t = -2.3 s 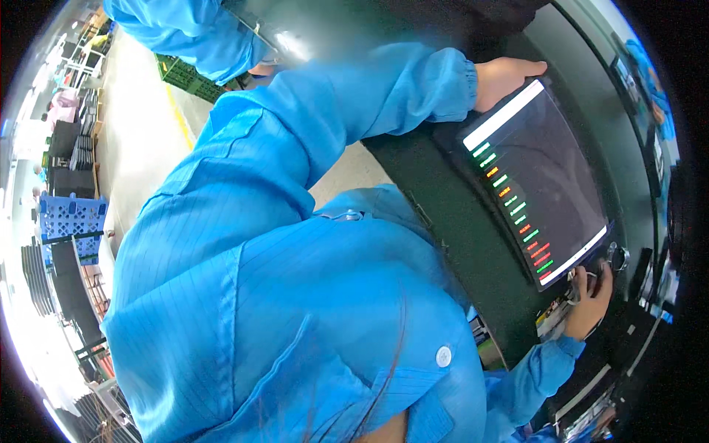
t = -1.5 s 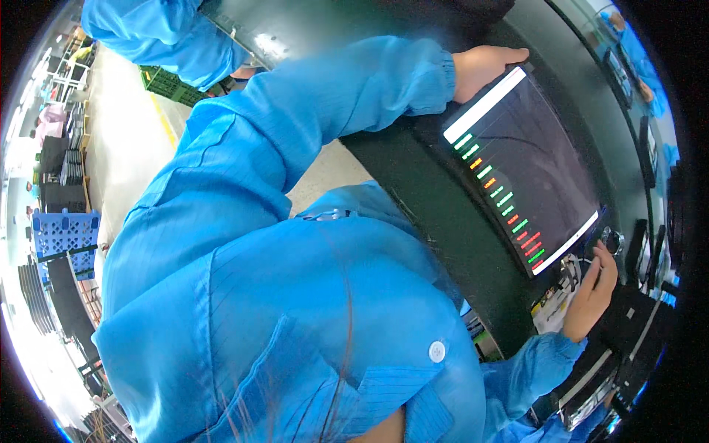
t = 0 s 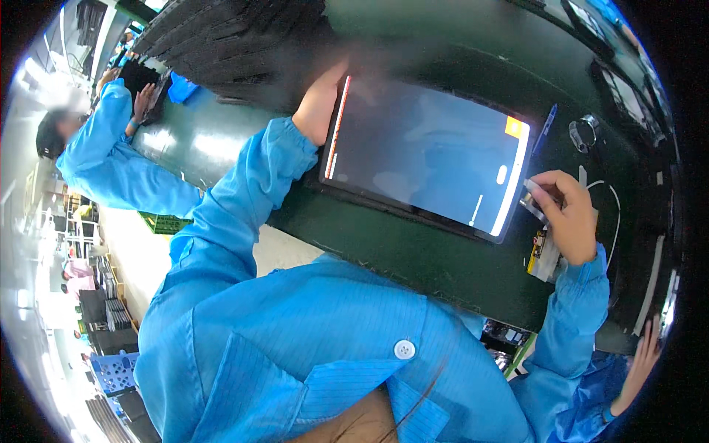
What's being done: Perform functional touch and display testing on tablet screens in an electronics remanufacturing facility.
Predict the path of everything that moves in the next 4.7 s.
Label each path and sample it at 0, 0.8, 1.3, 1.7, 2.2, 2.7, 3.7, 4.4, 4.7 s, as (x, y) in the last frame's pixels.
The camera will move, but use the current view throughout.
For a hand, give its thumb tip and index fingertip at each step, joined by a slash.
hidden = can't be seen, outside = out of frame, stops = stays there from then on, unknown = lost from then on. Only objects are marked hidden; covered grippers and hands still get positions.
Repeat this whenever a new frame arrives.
tablet screen assembly: (427, 155) (435, 152) (443, 149) (446, 148) (445, 146) (452, 146) (441, 147) (439, 146) (428, 139)
left hand: (346, 62)/(379, 81) (353, 62)/(378, 84) (358, 57)/(384, 81) (361, 59)/(383, 83) (358, 58)/(393, 82) (367, 57)/(397, 80) (359, 57)/(388, 75) (359, 56)/(387, 74) (365, 84)/(375, 75)
right hand: (537, 192)/(535, 186) (533, 193)/(536, 181) (543, 196)/(543, 181) (547, 193)/(547, 176) (568, 159)/(598, 122) (565, 195)/(573, 161) (582, 218)/(583, 185) (553, 212)/(557, 185) (568, 207)/(568, 175)

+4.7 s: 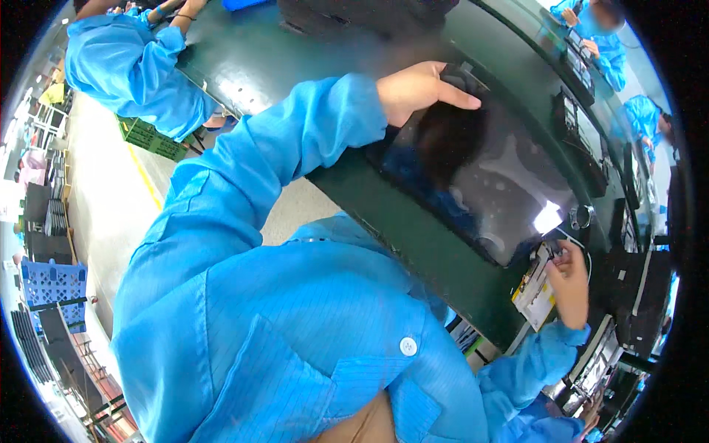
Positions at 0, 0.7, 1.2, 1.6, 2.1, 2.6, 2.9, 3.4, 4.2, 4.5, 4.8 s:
tablet screen assembly: (479, 166) (463, 163) (453, 170) (453, 173) (467, 153) (557, 80) (558, 92) (489, 22) stops
tablet screen assembly: hidden hidden hidden hidden hidden hidden hidden hidden outside outside (485, 157)
blue marker pen: (569, 205) (577, 223) (551, 256) (545, 251) (565, 250) (562, 206) (549, 180) stops
left hand: (475, 102)/(479, 98) (424, 146)/(459, 166) (384, 114)/(393, 96) (400, 129)/(395, 111) (417, 102)/(422, 86) (526, 44)/(512, 27) (533, 50)/(532, 48) outside outside unknown
right hand: (551, 266)/(560, 243) (581, 215)/(583, 207) (527, 224)/(533, 231) (519, 223)/(525, 236) (551, 217)/(551, 229) (570, 202)/(575, 187) (585, 216)/(595, 209) (587, 179)/(606, 163) outside (647, 177)/(633, 147) (563, 258)/(550, 238)

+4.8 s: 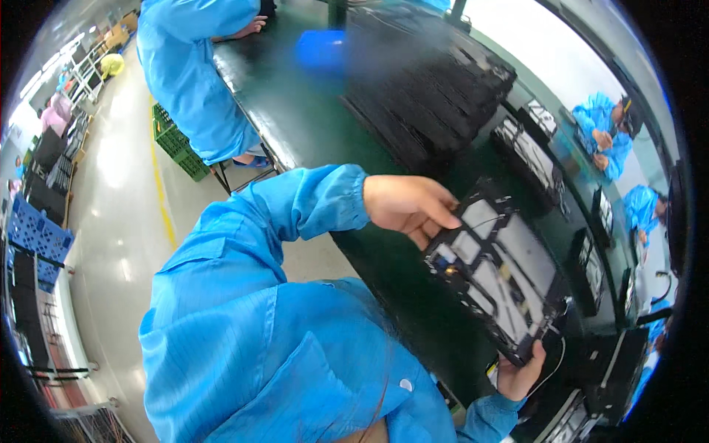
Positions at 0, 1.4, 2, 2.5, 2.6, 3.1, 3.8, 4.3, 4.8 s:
tablet screen assembly: (496, 271) (457, 337) (482, 311) (459, 281) (460, 281) (456, 260) stops
left hand: (458, 222)/(470, 230) (429, 330)/(444, 323) (476, 269)/(480, 256) (446, 236)/(439, 238) (447, 237)/(429, 237) (471, 297)/(479, 273) (470, 341)/(484, 332) (525, 377)/(531, 366) (506, 359)/(501, 355)
right hand: (539, 341)/(531, 325) (485, 366)/(527, 315) (562, 332)/(564, 311) (527, 317)/(529, 311) (529, 325)/(532, 318) (534, 361)/(533, 357) (532, 359)/(522, 356) (521, 366)/(519, 366) (519, 351)/(514, 356)

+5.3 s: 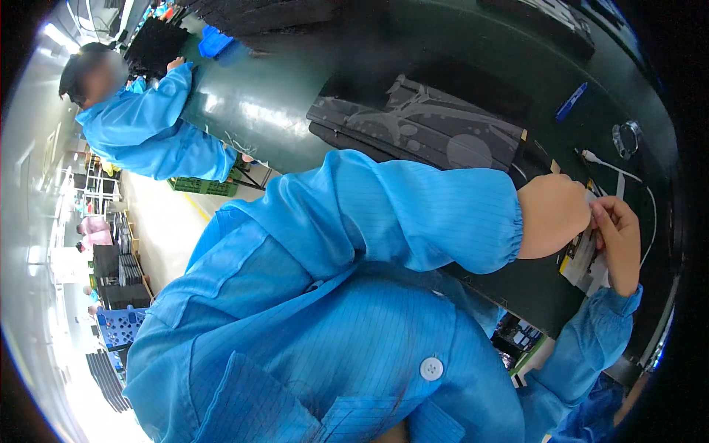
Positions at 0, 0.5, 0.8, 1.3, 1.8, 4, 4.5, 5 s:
left hand: (565, 229)/(562, 220) (566, 228)/(565, 218) (567, 226)/(563, 217) (567, 227)/(565, 220) (576, 223)/(570, 216) (573, 212)/(570, 204) (577, 215)/(577, 207) (575, 214)/(574, 201)
right hand: (597, 203)/(592, 208) (592, 216)/(592, 207) (591, 220)/(592, 210) (591, 230)/(595, 224) (592, 225)/(599, 222) (607, 202)/(606, 203) stops

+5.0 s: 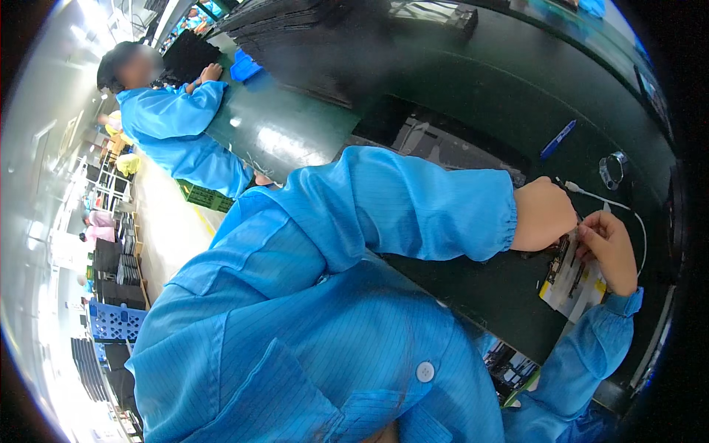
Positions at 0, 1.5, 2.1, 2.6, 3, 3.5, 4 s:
left hand: (552, 242)/(551, 230) (549, 242)/(547, 232) (548, 233)/(551, 222) (547, 217)/(554, 207) (304, 112)/(316, 112) unknown
right hand: (584, 228)/(584, 231) (584, 227)/(583, 230) (568, 237)/(574, 231) (559, 232)/(567, 223) (558, 258)/(566, 245) unknown

